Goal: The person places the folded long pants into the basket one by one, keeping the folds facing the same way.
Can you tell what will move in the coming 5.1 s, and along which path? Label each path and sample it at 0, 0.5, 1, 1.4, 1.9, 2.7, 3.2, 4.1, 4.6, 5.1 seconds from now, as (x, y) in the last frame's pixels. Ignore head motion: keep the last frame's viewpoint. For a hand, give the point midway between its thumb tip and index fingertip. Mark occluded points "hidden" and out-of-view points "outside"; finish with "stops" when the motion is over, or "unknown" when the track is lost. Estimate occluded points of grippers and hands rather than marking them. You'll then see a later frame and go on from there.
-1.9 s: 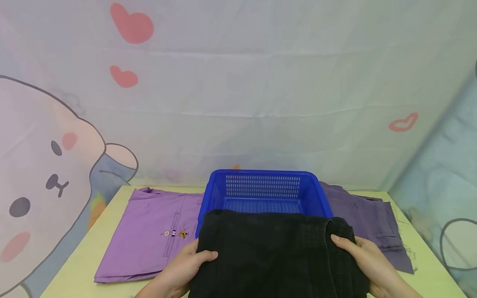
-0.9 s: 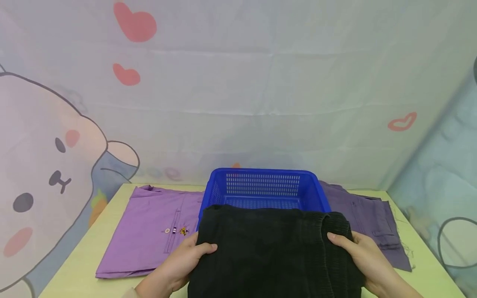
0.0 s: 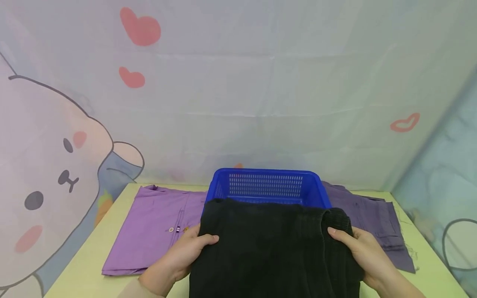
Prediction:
folded black pants: (276, 254) (275, 252) (275, 251) (274, 251) (274, 249) (274, 244) (274, 239) stops
left hand: (219, 226) (219, 224) (219, 224) (218, 222) (219, 218) (219, 205) (219, 201) stops

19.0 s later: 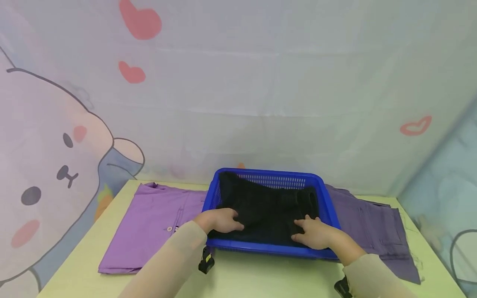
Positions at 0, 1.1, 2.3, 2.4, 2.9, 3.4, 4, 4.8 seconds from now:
left hand: (239, 216) (237, 209) (240, 220) (240, 219) (244, 221) (250, 225) (260, 229) unknown
right hand: (288, 224) (292, 222) (323, 227) (325, 228) (340, 229) (343, 232) (345, 233) (356, 235)

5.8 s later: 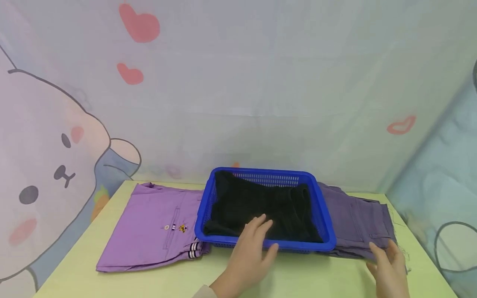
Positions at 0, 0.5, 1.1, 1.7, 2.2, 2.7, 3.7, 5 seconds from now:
left hand: (271, 226) (274, 227) (286, 236) (294, 244) (302, 250) (308, 255) (321, 259) (322, 249)
right hand: (375, 236) (393, 251) (391, 254) (392, 254) (395, 257) (389, 251) (387, 250) (385, 247)

